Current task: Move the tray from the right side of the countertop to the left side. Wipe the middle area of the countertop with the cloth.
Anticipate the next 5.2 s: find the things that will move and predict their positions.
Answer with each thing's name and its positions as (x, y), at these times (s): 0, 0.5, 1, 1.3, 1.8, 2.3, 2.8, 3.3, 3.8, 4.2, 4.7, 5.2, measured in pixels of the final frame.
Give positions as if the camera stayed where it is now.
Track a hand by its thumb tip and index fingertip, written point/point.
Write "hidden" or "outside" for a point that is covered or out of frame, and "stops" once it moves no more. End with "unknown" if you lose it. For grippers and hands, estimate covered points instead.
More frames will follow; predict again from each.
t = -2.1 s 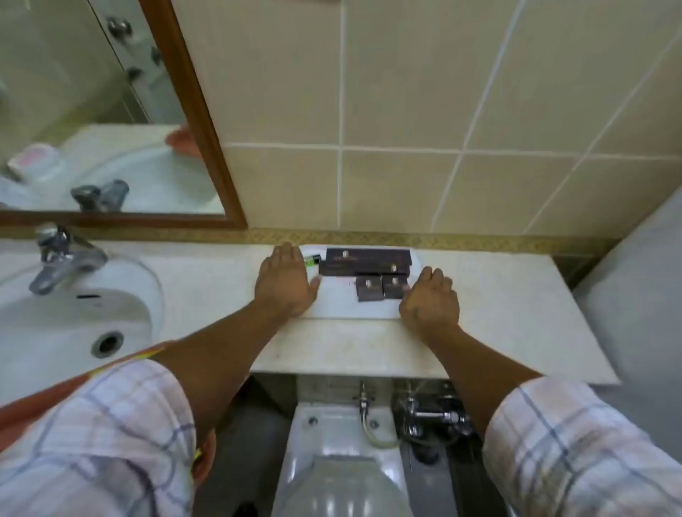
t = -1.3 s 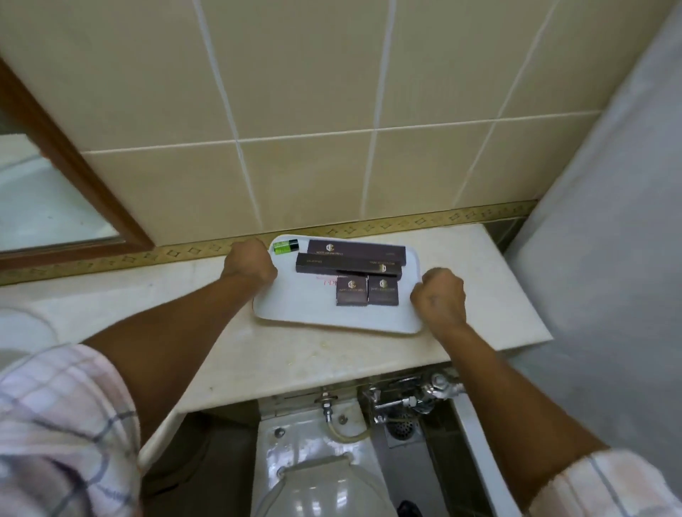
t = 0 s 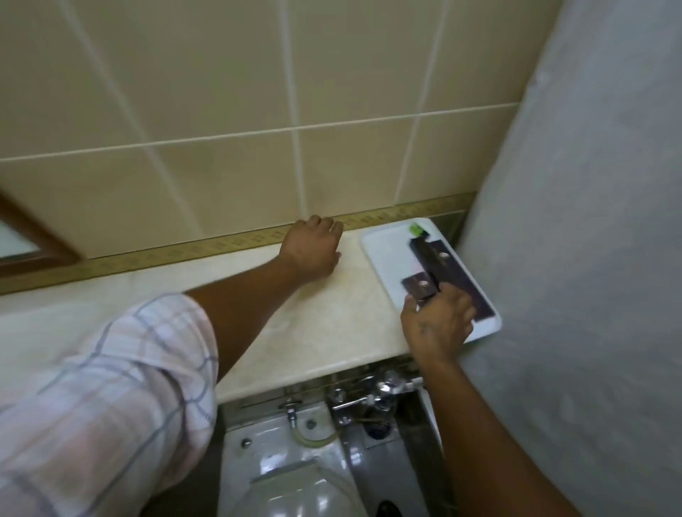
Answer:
yellow cloth: hidden outside outside (23, 429) (250, 345) (252, 298) (148, 322) (131, 370) (206, 323) (318, 288) (240, 349) (132, 340)
left hand: (335, 255)/(332, 228) outside outside (35, 441)/(14, 435) (104, 351)/(95, 329) (67, 331)/(71, 305) (69, 332)/(69, 304) (65, 333)/(66, 305) (64, 335)/(69, 310) (70, 330)/(73, 305) (70, 330)/(71, 307) (66, 334)/(68, 309)
right hand: (409, 300)/(439, 292) outside outside (19, 389)/(21, 379) (237, 322)/(262, 290) (235, 275)/(245, 252) (119, 304)/(129, 282) (108, 360)/(112, 331) (190, 312)/(191, 289) (305, 275)/(305, 254) (228, 344)/(234, 311) (104, 328)/(115, 299)

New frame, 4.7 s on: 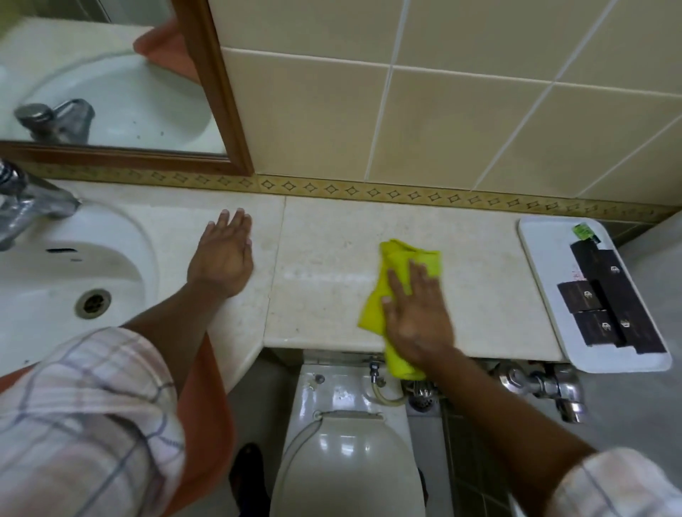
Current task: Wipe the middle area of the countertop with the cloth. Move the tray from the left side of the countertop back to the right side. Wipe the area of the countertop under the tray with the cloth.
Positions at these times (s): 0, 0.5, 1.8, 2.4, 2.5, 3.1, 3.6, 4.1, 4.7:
white tray with toiletries: (593, 294) (593, 294) (593, 294) (593, 294) (593, 294) (610, 296) (583, 290) (423, 248) (424, 242)
yellow cloth: (401, 306) (296, 264) (368, 305) (255, 260) (257, 264) (266, 248) (274, 234) (274, 234) (259, 259)
left hand: (247, 239)/(245, 216) (244, 241)/(242, 218) (363, 261)/(348, 231) (253, 217)/(254, 211) (252, 221)/(253, 214) (553, 222)/(552, 219) (486, 231)/(489, 227) (331, 248)/(322, 244) (257, 239)/(237, 210)
right hand: (388, 297)/(395, 266) (276, 246)/(283, 220) (386, 311)/(420, 298) (262, 268)/(273, 263) (262, 270)/(281, 262) (630, 360)/(646, 370) (655, 349)/(649, 344) (494, 246)/(490, 238) (263, 282)/(291, 278)

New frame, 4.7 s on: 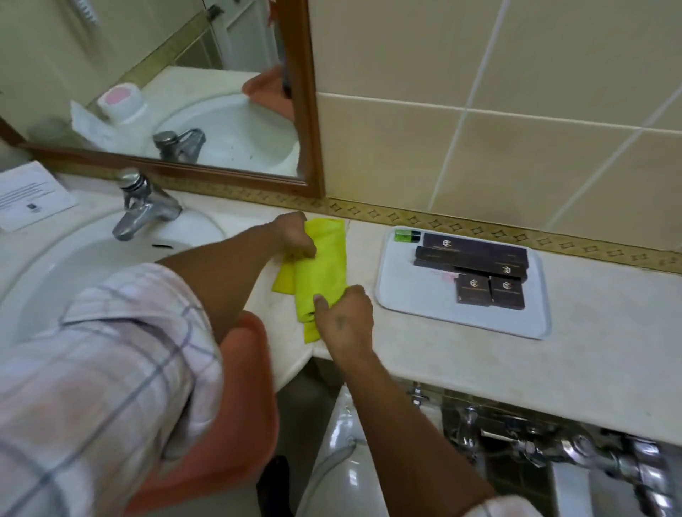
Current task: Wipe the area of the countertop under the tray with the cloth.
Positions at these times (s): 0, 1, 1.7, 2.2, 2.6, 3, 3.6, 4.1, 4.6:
yellow cloth: (317, 275) (621, 387) (611, 309) outside (636, 363) (617, 331) (623, 373) (467, 362) (200, 417)
left hand: (317, 257)/(303, 229) (601, 341)/(591, 310) (520, 380)/(543, 366) (516, 378)/(543, 365) (517, 381)/(547, 368) (512, 378)/(540, 366) (633, 350)/(618, 318) (459, 293)/(462, 287) (172, 362)/(185, 349)
right hand: (318, 296)/(344, 297) (633, 416)/(649, 418) (575, 294)/(582, 272) (665, 339)/(664, 312) (596, 354)/(602, 326) (584, 318)/(588, 294) (635, 388)/(652, 397) (465, 403)/(479, 373) (198, 442)/(219, 415)

